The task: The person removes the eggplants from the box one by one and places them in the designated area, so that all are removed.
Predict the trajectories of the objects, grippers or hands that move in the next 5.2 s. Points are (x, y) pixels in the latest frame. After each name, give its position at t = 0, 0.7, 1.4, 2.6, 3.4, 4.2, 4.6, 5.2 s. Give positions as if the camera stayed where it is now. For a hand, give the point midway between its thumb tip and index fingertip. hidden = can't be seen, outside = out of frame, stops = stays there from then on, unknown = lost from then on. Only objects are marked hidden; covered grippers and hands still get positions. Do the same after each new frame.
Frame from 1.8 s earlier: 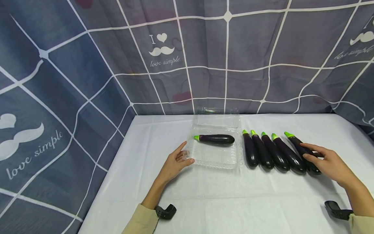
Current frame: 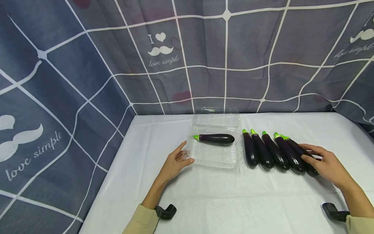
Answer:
dark purple eggplant with green stem: (216, 138) (216, 138) (216, 138) (215, 138) (213, 144) (214, 147) stops
right hand: (302, 150) (299, 143) (265, 142) (217, 135) (211, 142) (210, 149) stops

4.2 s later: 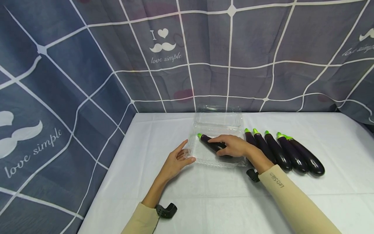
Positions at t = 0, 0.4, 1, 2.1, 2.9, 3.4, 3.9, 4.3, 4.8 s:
dark purple eggplant with green stem: (216, 146) (216, 146) (216, 146) (217, 140) (223, 137) (243, 137) (260, 140) (272, 145) (296, 148)
right hand: (212, 149) (212, 148) (213, 147) (214, 140) (220, 138) (241, 139) (257, 144) (271, 148) (296, 149)

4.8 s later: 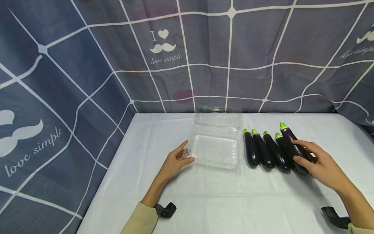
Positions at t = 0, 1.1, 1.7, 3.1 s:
dark purple eggplant with green stem: (294, 148) (325, 153) (320, 156) (317, 158)
right hand: (294, 149) (328, 151) (328, 153) (323, 156)

